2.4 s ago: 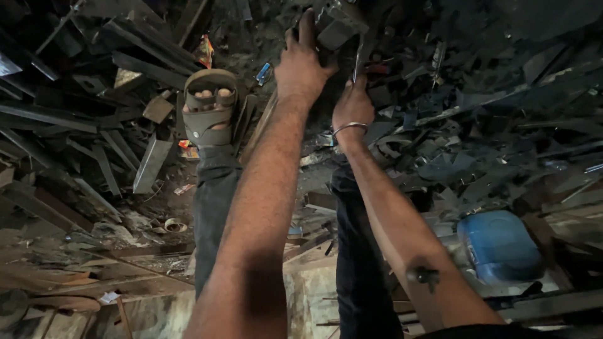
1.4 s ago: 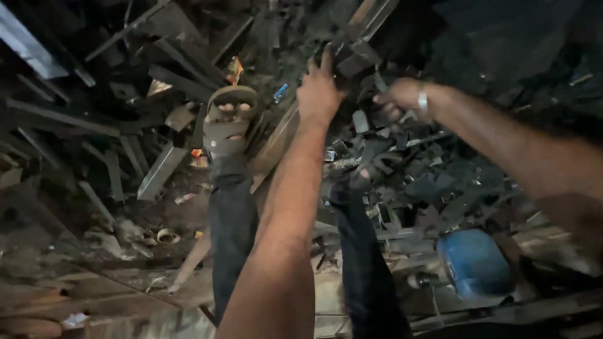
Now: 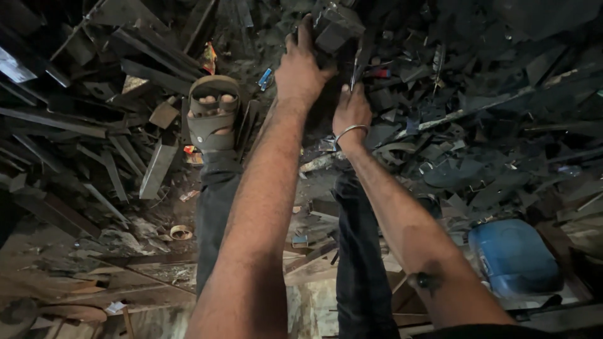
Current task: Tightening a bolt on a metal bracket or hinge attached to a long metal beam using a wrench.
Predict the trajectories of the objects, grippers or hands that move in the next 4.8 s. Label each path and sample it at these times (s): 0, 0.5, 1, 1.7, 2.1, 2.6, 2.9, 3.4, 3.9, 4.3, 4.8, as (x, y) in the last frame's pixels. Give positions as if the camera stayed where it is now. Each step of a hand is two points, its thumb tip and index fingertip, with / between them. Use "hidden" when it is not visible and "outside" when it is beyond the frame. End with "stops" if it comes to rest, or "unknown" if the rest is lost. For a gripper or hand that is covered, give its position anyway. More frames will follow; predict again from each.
silver open-end wrench: (355, 73) (360, 69) (373, 62) (356, 79) (352, 84) (351, 74) (351, 73) (350, 72) (362, 93) (355, 77) (351, 74)
right hand: (345, 84)/(350, 88) (362, 77)/(352, 94) (363, 74)/(370, 85) (346, 91)/(349, 96) (343, 93)/(346, 95) (343, 85)/(349, 85) (343, 84)/(347, 81) (352, 81)/(344, 102) (351, 113)/(358, 108) (346, 94)/(352, 93) (343, 88)/(352, 84)

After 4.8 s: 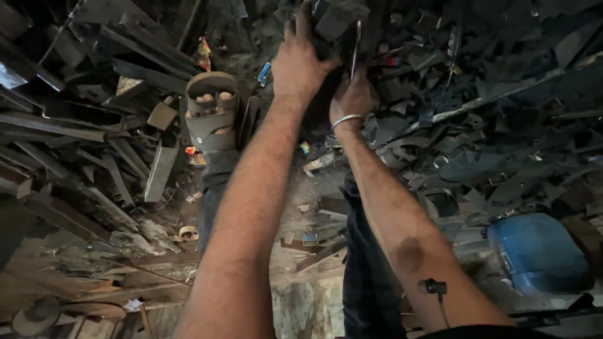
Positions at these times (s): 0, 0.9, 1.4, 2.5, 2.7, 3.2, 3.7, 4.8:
silver open-end wrench: (355, 57) (363, 50) (378, 51) outside outside outside outside (357, 56)
right hand: (347, 72)/(356, 68) (359, 65)/(355, 68) (374, 45)/(373, 71) outside outside outside (385, 20)/(399, 2) (348, 71)/(358, 63)

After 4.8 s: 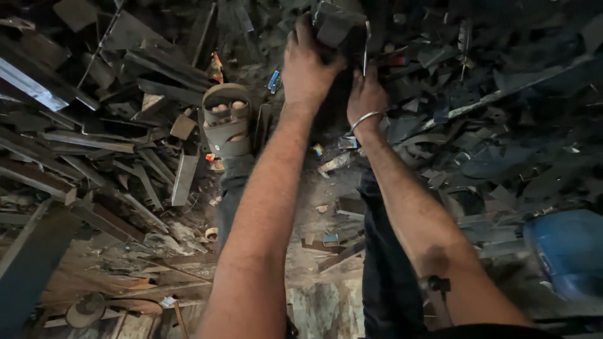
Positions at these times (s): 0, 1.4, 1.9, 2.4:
silver open-end wrench: (366, 57) (388, 70) (360, 60) (361, 65)
right hand: (357, 72)/(367, 63) (380, 93)/(387, 108) (354, 80)/(359, 88) (352, 85)/(355, 91)

